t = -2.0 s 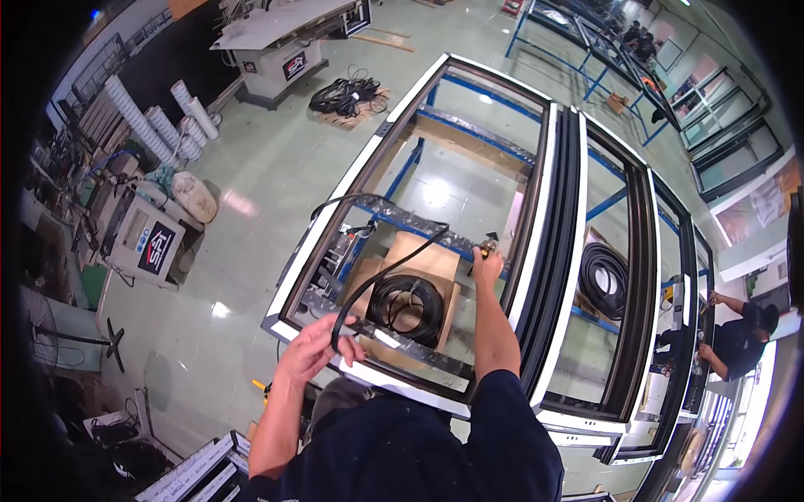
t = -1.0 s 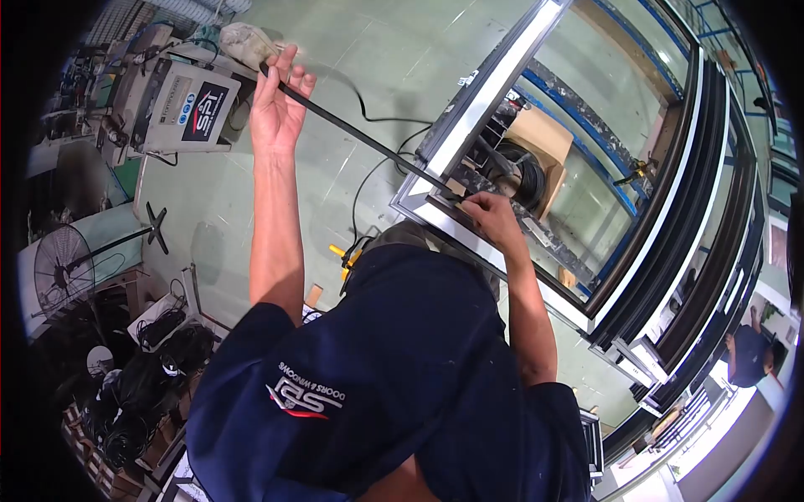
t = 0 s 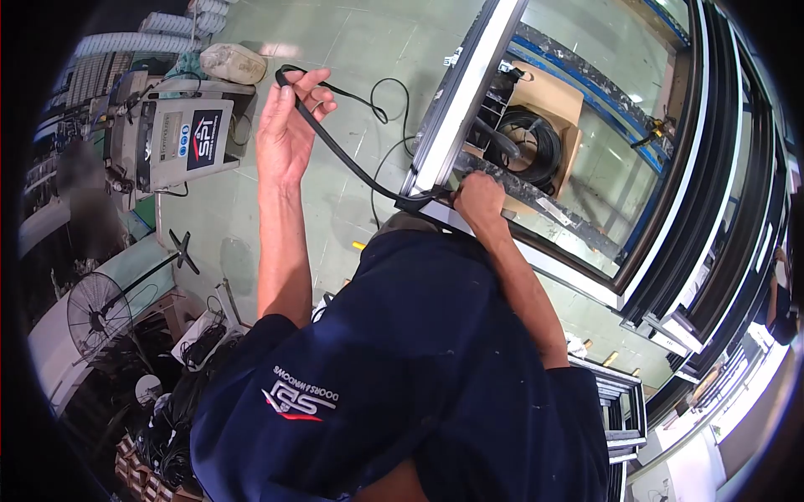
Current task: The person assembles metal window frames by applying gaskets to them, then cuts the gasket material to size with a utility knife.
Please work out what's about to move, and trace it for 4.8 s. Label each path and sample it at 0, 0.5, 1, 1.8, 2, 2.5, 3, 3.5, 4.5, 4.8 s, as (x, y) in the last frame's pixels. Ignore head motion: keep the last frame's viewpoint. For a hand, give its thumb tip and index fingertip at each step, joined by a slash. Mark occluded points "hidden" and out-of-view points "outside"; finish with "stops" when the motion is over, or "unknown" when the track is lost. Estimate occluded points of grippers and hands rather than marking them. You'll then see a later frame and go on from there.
black rubber gasket strip: (329, 141) (357, 137) (348, 141) (390, 160) (396, 166) (413, 157) (484, 108) (479, 104) (482, 101) (483, 110)
left hand: (286, 88)/(303, 75) (324, 81)/(341, 74) (311, 95)/(328, 88) (362, 136)/(367, 134) (377, 142)/(379, 146) (412, 134)/(410, 130) (479, 121)/(483, 121) (477, 117)/(477, 115) (480, 119)/(476, 119) (476, 124)/(479, 122)
right hand: (455, 191)/(468, 189) (448, 196)/(460, 195) (477, 208)/(481, 205) (452, 199)/(465, 199) (447, 195)/(452, 195) (453, 199)/(453, 193) (442, 181)/(448, 188) (441, 178)/(450, 188) (458, 151)/(466, 177) (466, 144)/(463, 165)

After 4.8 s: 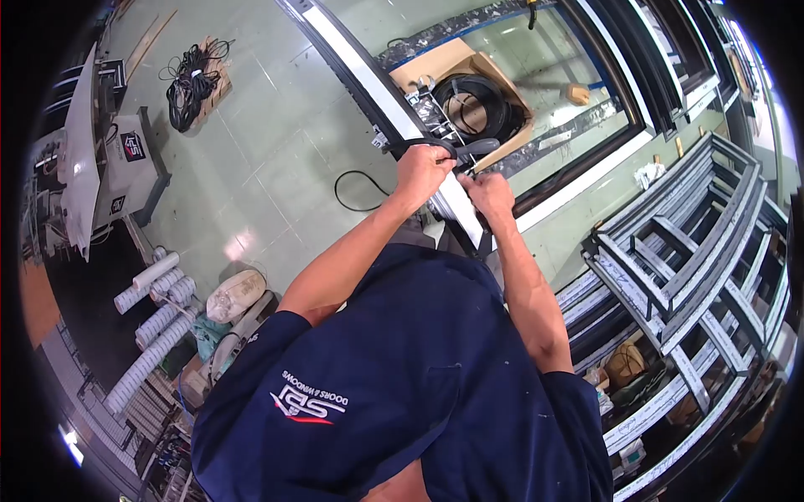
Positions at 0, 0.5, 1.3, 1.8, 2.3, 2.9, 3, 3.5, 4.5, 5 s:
black rubber gasket strip: (442, 147) (441, 149) (443, 160) (439, 158) (441, 157) (439, 157) (440, 155) (438, 155) (422, 143) (439, 155)
left hand: (455, 164)/(453, 159) (453, 173)/(444, 171) (474, 205)/(474, 203) (478, 209)/(477, 205) (477, 219)/(478, 209) (475, 203)/(474, 201) (477, 204)/(474, 202) (484, 215)/(485, 211) (452, 180)/(454, 168) (470, 207)/(473, 192)
right hand: (460, 178)/(475, 190) (483, 202)/(500, 198) (509, 211)/(510, 202) (513, 209)/(516, 201) (545, 187)/(547, 179) (506, 213)/(502, 204) (503, 214)/(501, 207) (507, 213)/(505, 206) (485, 210)/(491, 205) (496, 219)/(499, 209)

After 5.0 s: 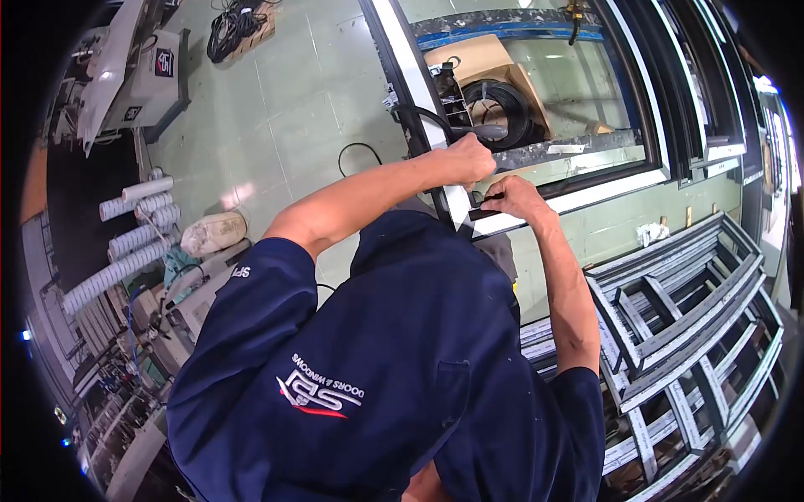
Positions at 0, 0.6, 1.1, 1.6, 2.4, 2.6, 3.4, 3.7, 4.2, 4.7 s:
left hand: (462, 188)/(469, 174) (471, 191)/(476, 183) (466, 187)/(473, 181) (464, 188)/(471, 185) (465, 190)/(468, 186) (465, 190)/(475, 191) stops
right hand: (485, 208)/(491, 199) (474, 211)/(487, 201) (482, 208)/(485, 198) (497, 205)/(499, 194) (494, 204)/(497, 199) (494, 204)/(497, 198) (486, 208)/(498, 197) (478, 211)/(498, 197) (505, 203)/(511, 193) (479, 212)/(493, 197)

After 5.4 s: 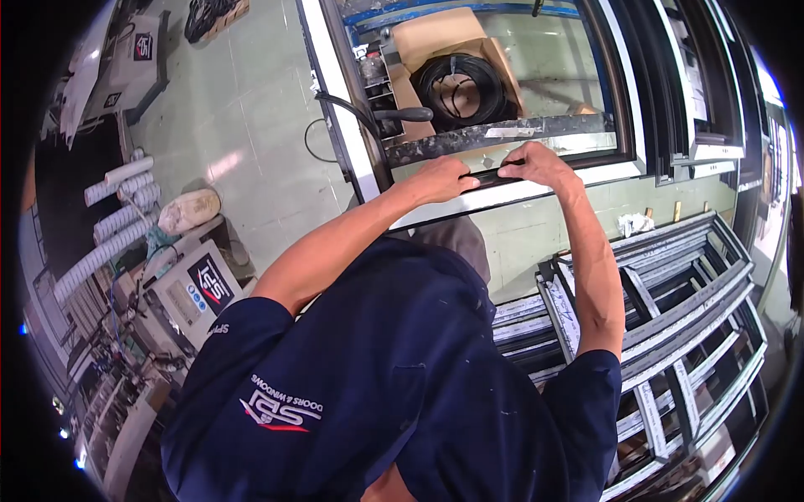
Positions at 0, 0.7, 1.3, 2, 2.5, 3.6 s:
left hand: (475, 183)/(459, 181) (466, 180)/(464, 178) (454, 181)/(449, 181) (482, 173)/(466, 179) (454, 180)/(439, 185) (369, 162)/(355, 137)
right hand: (503, 174)/(506, 167) (495, 172)/(496, 169) (489, 174)/(490, 171) (549, 161)/(552, 159) (549, 160)/(551, 157) (465, 179)/(471, 177)

